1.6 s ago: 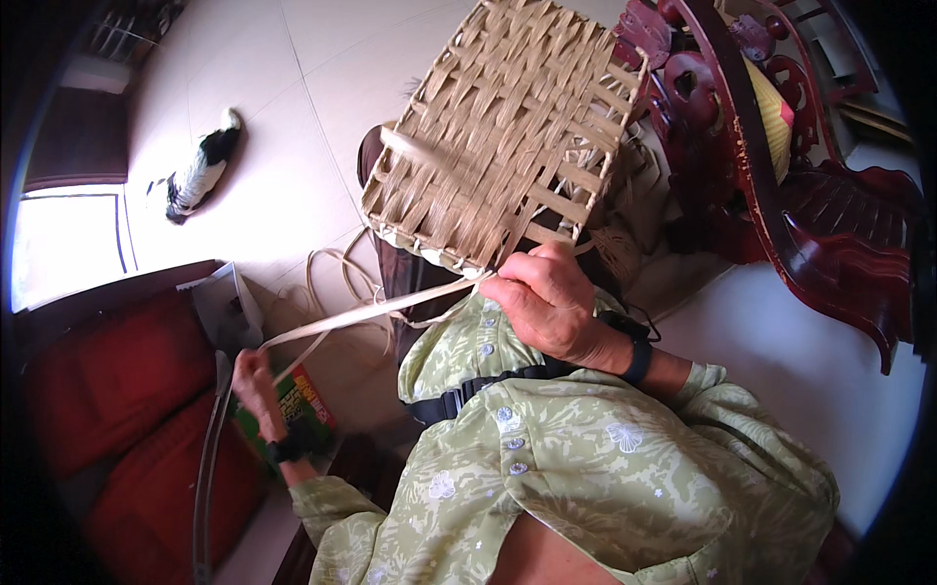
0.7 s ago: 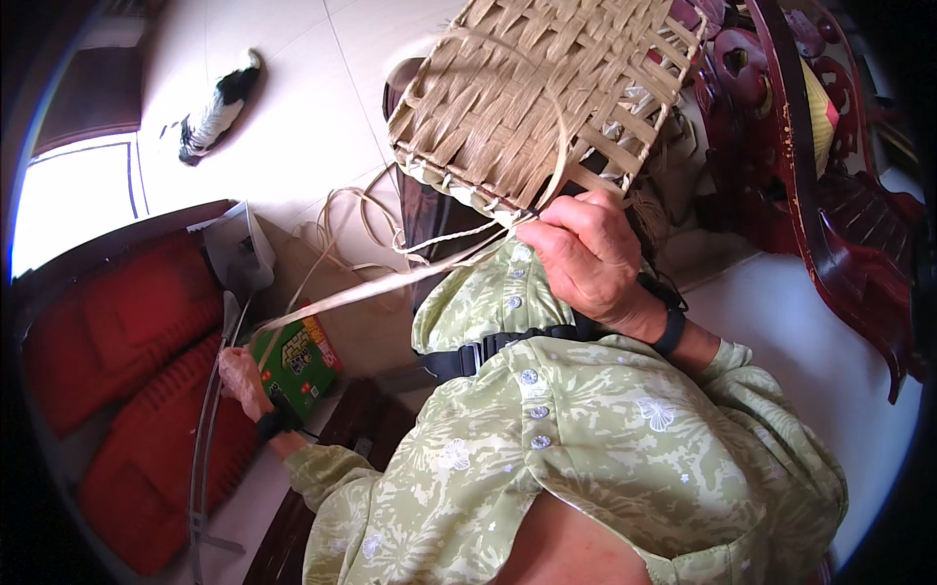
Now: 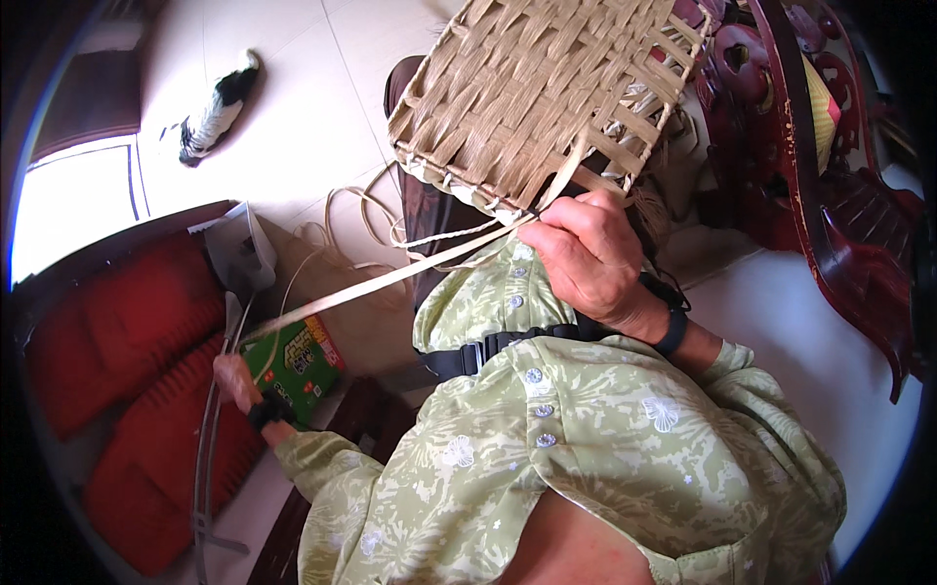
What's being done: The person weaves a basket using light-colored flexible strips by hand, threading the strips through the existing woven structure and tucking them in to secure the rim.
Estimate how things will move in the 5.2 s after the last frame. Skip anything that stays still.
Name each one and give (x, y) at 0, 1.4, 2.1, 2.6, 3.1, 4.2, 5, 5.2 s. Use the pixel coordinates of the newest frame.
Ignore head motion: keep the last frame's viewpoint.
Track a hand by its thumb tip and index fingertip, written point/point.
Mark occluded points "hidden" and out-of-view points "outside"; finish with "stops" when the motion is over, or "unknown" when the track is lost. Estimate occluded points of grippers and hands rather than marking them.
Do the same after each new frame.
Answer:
long tan weaving strip: (373, 285) (521, 224) (547, 219) (557, 189) (554, 202) (558, 176) (540, 180) (530, 195)
left hand: (228, 323)/(226, 324) (515, 245)/(508, 252) (538, 233)/(533, 234) (542, 225)/(541, 220) (536, 211)/(531, 208) (522, 200)/(524, 203) (523, 198)/(515, 201) (512, 206)/(499, 204)
right hand: (541, 233)/(530, 226) (549, 228)/(545, 217) (566, 216)/(577, 205) (558, 197)/(571, 192) (564, 202)/(575, 199) (565, 195)/(575, 195) (555, 197)/(556, 189) (559, 201)/(558, 194)

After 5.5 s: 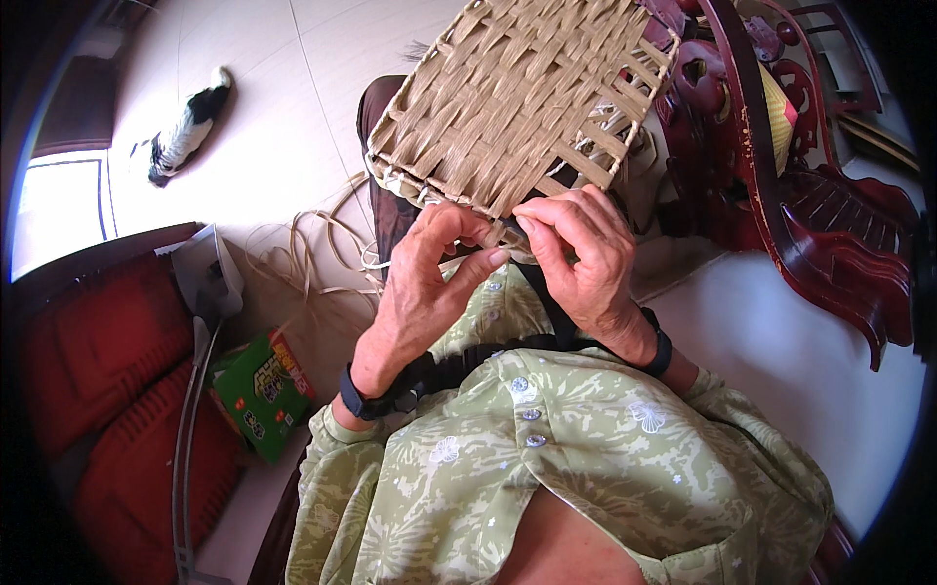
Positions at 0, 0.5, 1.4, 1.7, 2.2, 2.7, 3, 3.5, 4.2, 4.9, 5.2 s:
woven basket: (520, 102) (524, 104) (543, 84) (546, 82) (516, 95) (525, 92) (523, 94) (528, 94) (530, 96) (525, 95) (521, 95)
long tan weaving strip: (501, 231) (501, 224) (491, 254) (457, 236) (452, 258) (449, 263) (447, 266) (445, 269) (440, 262) stops
left hand: (496, 251)/(482, 240) (492, 237)/(482, 257) (484, 301)/(481, 298) (430, 262)/(434, 276) (408, 293)/(400, 310) unknown
right hand: (529, 216)/(529, 208) (536, 221)/(537, 210) (504, 272)/(506, 259) (472, 327)/(469, 312) (647, 20)/(642, 23) (641, 12)/(634, 22) (641, 13)/(635, 22) (636, 13)/(634, 19) (651, 24)/(646, 25) (642, 17)/(634, 19) (654, 23)/(650, 9)

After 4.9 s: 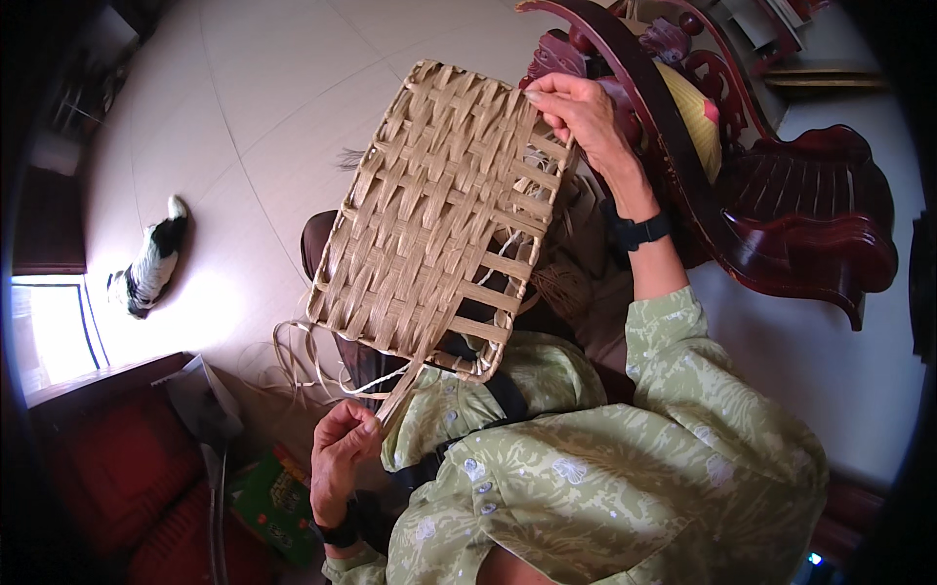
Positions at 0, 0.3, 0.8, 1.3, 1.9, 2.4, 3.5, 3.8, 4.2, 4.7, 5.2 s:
woven basket: (439, 216) (434, 219) (413, 331) (410, 363) (432, 263) (434, 247) (324, 220) (320, 231) (339, 234) (321, 221) (327, 228)
long tan weaving strip: (400, 392) (395, 395) (414, 447) (445, 443) (460, 529) (548, 480) (453, 255) (457, 257) (554, 187) (462, 259) (550, 187)
left hand: (369, 418)/(370, 431) (359, 427)/(358, 447) (412, 506)/(412, 505) (448, 509)/(443, 517) (431, 367)/(444, 352) (429, 328)/(440, 321) (412, 301)/(413, 281) (411, 300)/(410, 289) (406, 280)/(395, 282) (407, 292)/(403, 287) (403, 279)/(391, 285)
right hand: (531, 95)/(526, 99) (541, 102)/(536, 85) (447, 419)/(425, 400) (447, 506)/(442, 498) outside (684, 568)/(657, 535) (434, 285)/(431, 293) (444, 282)/(442, 300) (775, 99)/(756, 94) (435, 287)/(428, 278) (695, 129)/(679, 122)

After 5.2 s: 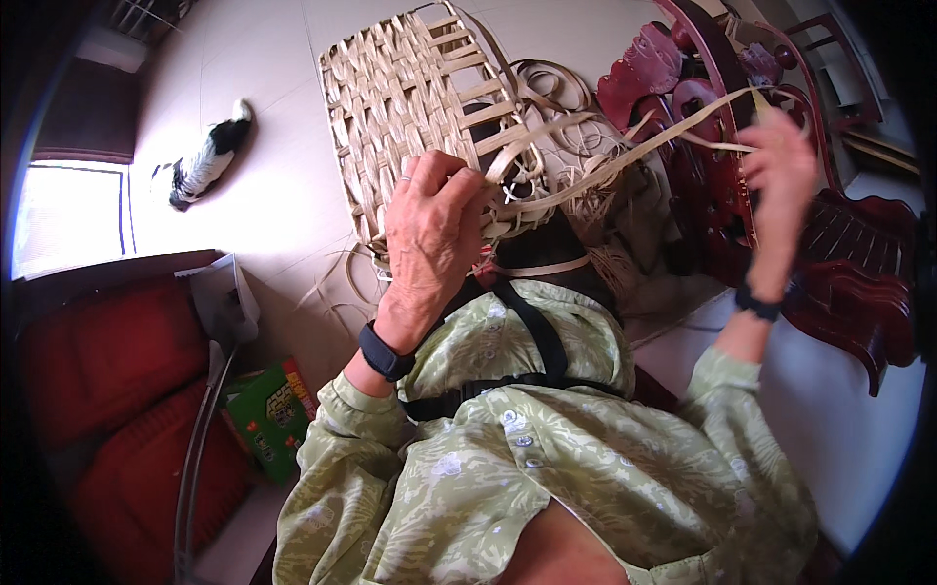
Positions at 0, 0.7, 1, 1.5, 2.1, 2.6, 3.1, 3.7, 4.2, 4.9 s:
woven basket: (425, 117) (428, 124) (418, 118) (429, 113) (417, 129) (429, 124) (432, 131) (427, 136) (428, 122) (429, 114)
long tan weaving strip: (637, 151) (654, 165) (530, 219) (659, 180) (642, 178) (525, 200) (652, 170) (507, 236) (580, 170) (519, 213)
right hand: (778, 134)/(765, 126) (769, 146)/(774, 151) (515, 231)/(534, 218) (862, 175)/(853, 167) (839, 191)/(822, 193) (538, 208)/(549, 186) (836, 179)/(833, 179) (560, 247)/(555, 248) (682, 176)/(687, 157) (507, 246)/(527, 215)

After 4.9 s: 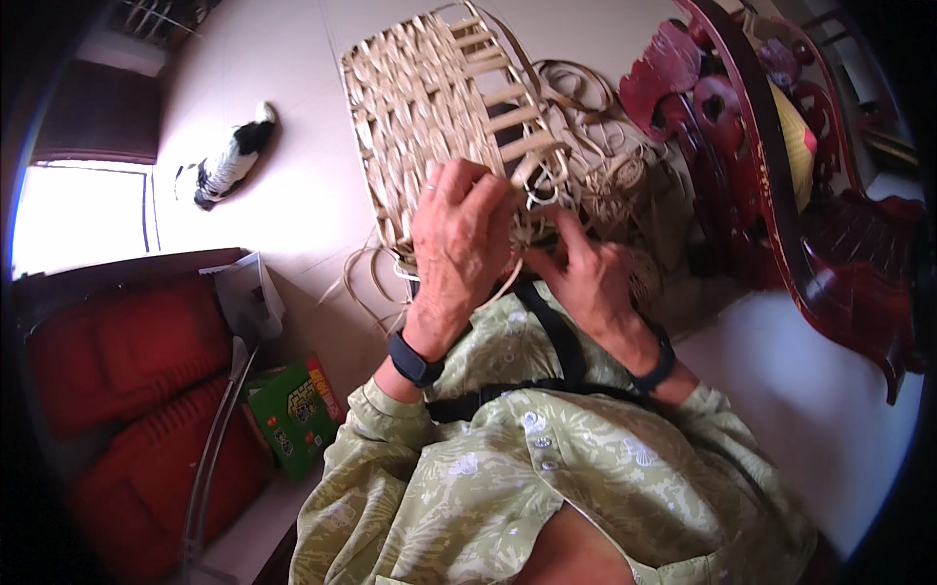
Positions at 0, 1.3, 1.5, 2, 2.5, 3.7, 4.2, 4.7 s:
woven basket: (447, 120) (446, 135) (449, 131) (452, 136) (454, 134) (444, 144) (451, 140) (451, 137)
long tan weaving strip: (539, 216) (671, 172) (673, 208) (525, 254) (673, 199) (572, 204) (587, 203) (686, 184)
right hand: (528, 250)/(547, 219) (863, 194)/(847, 190) (861, 178)/(864, 173) (520, 298)/(520, 263) (880, 211)/(873, 221) (673, 242)/(658, 236) (698, 184)/(701, 163) (905, 214)/(894, 210)

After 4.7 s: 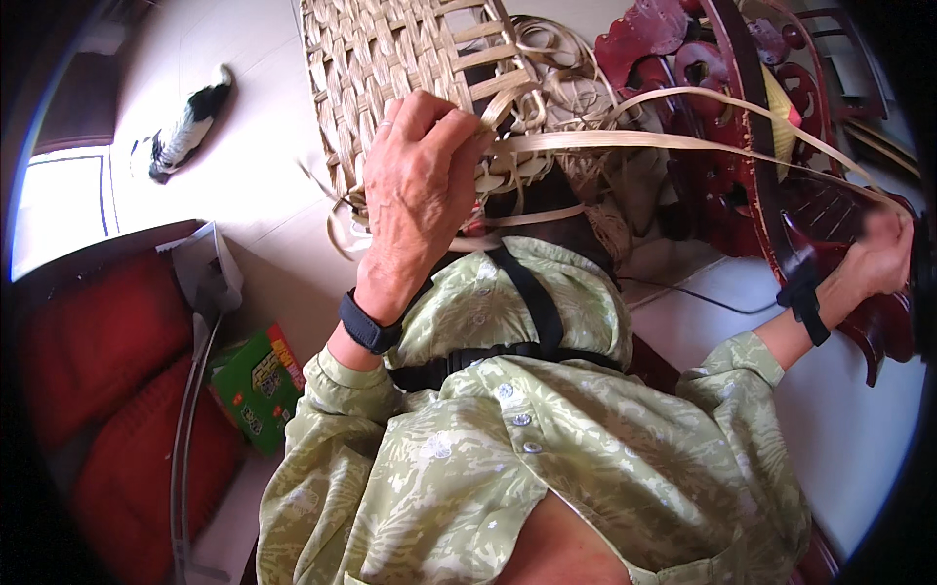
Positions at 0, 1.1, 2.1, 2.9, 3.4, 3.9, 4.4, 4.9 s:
long tan weaving strip: (666, 142) (541, 158) (716, 188) (504, 92) (494, 86) (518, 90) (509, 154) (513, 179)
left hand: (479, 138)/(477, 132) (478, 139)/(474, 134) (479, 137)/(475, 133) (476, 157)/(470, 120) (476, 157)/(476, 131) (480, 151)/(489, 137) (479, 154)/(489, 139) (484, 177)/(496, 151)
right hand: (895, 203)/(884, 197) (582, 156)/(590, 133) (892, 185)/(885, 188) (508, 105)/(520, 110) (498, 97)/(514, 111) (549, 147)/(543, 135) (515, 167)/(514, 159) (519, 197)/(518, 209)

